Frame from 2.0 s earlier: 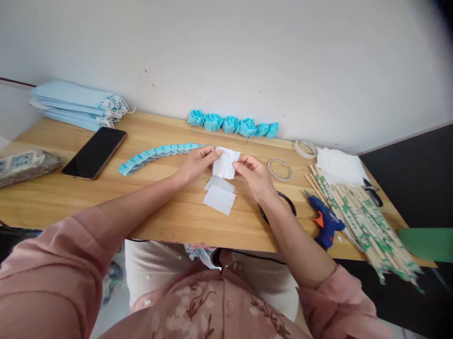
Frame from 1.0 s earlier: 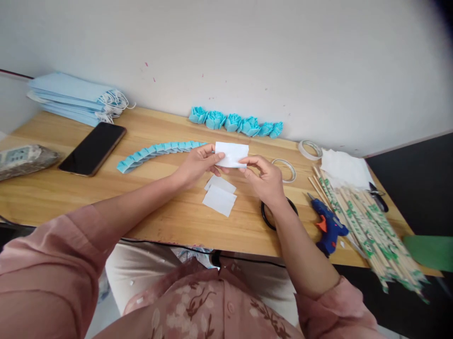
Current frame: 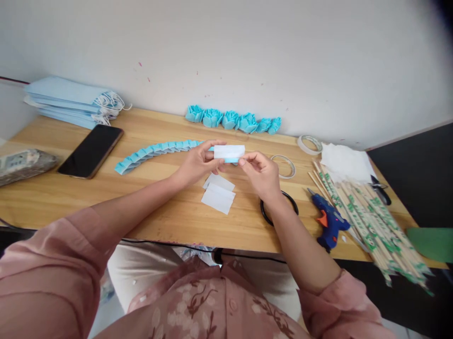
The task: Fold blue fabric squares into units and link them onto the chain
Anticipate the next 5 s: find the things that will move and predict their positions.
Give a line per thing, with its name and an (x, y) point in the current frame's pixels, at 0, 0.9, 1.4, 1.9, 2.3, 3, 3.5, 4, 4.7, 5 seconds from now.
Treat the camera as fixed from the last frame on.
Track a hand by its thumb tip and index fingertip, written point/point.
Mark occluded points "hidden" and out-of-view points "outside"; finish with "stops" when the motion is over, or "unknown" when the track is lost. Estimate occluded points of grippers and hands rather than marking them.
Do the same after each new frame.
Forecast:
left hand: (227, 161)/(225, 144) (229, 164)/(228, 149) (225, 159)/(224, 143) (233, 161)/(226, 173) (227, 153)/(220, 165) (225, 156)/(221, 166) (231, 158)/(222, 168) (229, 161)/(222, 172) (231, 166)/(226, 175) (229, 162)/(222, 171)
right hand: (240, 162)/(240, 163) (231, 166)/(238, 140) (233, 164)/(232, 159) (234, 162)/(236, 151) (241, 157)/(238, 148) (232, 168)/(225, 167) (231, 168)/(228, 168) (232, 165)/(234, 165) (232, 165)/(235, 151) (230, 167)/(229, 153)

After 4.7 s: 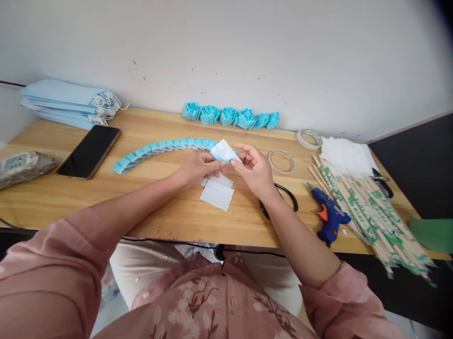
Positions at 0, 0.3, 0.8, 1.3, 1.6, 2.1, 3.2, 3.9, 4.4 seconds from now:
blue and white fabric square: (224, 152) (225, 151) (231, 157) (230, 160) (229, 163) (229, 168) (225, 167) (230, 167) (229, 168)
left hand: (229, 163)/(224, 172) (227, 159)/(220, 167) (227, 161)/(219, 165) (226, 161)/(218, 171) (225, 161)/(216, 174) (226, 164)/(215, 177) (230, 161)/(218, 174) (227, 165)/(218, 178) (226, 165)/(216, 177)
right hand: (230, 162)/(232, 148) (228, 164)/(227, 149) (226, 167)/(227, 159) (233, 157)/(231, 151) (234, 157)/(235, 157) (231, 160)/(232, 154) (235, 165)/(227, 164) (229, 161)/(231, 163) (232, 161)/(232, 155)

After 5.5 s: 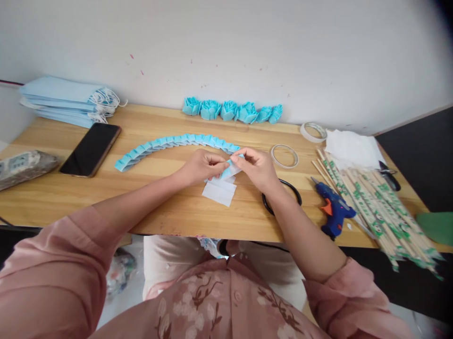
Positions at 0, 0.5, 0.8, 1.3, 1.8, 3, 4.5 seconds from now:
left hand: (229, 165)/(217, 177) (229, 161)/(219, 173) (227, 163)/(220, 173) (226, 165)/(219, 174) (230, 163)/(219, 174) (226, 159)/(223, 168) (228, 154)/(223, 162)
right hand: (229, 159)/(230, 161) (237, 156)/(233, 152) (239, 155)/(235, 154) (238, 151)/(231, 154) (229, 160)/(230, 162) (237, 155)/(235, 155) (227, 163)/(227, 145)

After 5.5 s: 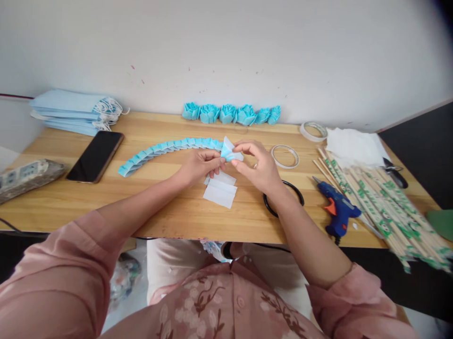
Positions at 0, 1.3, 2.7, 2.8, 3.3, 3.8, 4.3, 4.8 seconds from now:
blue and white fabric square: (230, 153) (229, 153) (233, 153) (232, 154) (234, 169) (231, 160) (229, 159) (225, 152)
left hand: (228, 161)/(223, 169) (224, 163)/(223, 174) (227, 156)/(223, 170) (231, 159)/(223, 172) (230, 170)/(223, 180) (227, 162)/(219, 173) (232, 161)/(224, 171) (228, 156)/(218, 166)
right hand: (232, 161)/(234, 155) (232, 160)/(232, 146) (233, 154)/(235, 159) (232, 155)/(234, 161) (230, 156)/(235, 163) (230, 157)/(233, 164) (230, 155)/(232, 161) (233, 162)/(226, 160)

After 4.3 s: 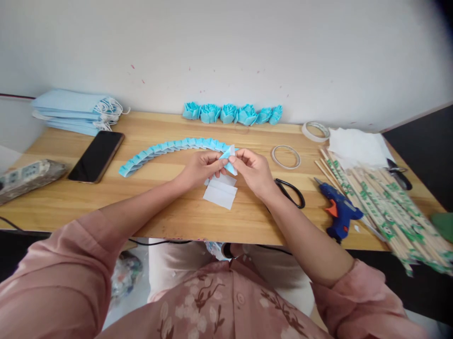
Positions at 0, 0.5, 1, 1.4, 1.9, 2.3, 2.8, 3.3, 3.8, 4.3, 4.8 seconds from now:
blue and white fabric square: (229, 160) (225, 153) (225, 153) (226, 153) (224, 152) (224, 152) (224, 152) (224, 151) (225, 152) (225, 152) (227, 159)
left hand: (232, 162)/(224, 172) (228, 157)/(218, 167) (231, 160)/(219, 168) (231, 160)/(219, 169) (227, 156)/(218, 167) (227, 154)/(218, 166) (229, 156)/(218, 168) (227, 156)/(218, 167) (229, 157)/(219, 168) (230, 159)/(221, 169) (229, 170)/(218, 175)
right hand: (231, 156)/(232, 162) (233, 163)/(226, 161) (229, 162)/(229, 164) (229, 163)/(232, 165) (228, 163)/(229, 158) (230, 163)/(231, 153) (227, 164)/(226, 162) (228, 160)/(231, 161) (227, 161)/(229, 151) (228, 161)/(228, 148) (226, 166)/(226, 163)

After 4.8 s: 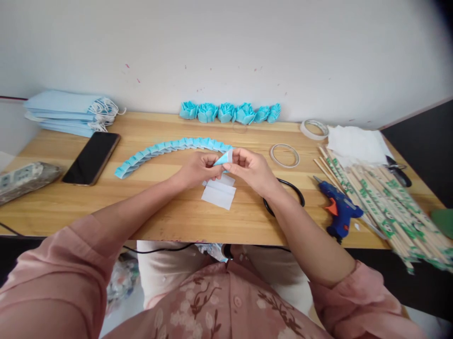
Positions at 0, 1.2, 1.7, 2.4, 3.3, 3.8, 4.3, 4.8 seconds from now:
blue and white fabric square: (225, 158) (228, 154) (225, 160) (225, 161) (222, 160) (224, 173) stops
left hand: (228, 169)/(217, 175) (228, 163)/(220, 169) (230, 163)/(221, 165) (231, 165)/(220, 168) (232, 164)/(222, 166) (232, 176)/(224, 176) (231, 179)/(222, 180) (229, 180)/(221, 182)
right hand: (224, 165)/(224, 163) (228, 156)/(231, 159) (233, 158)/(230, 151) (229, 159)/(234, 159) (230, 157)/(228, 158) (232, 173)/(225, 172) (231, 175)/(228, 177) (232, 177)/(226, 180)

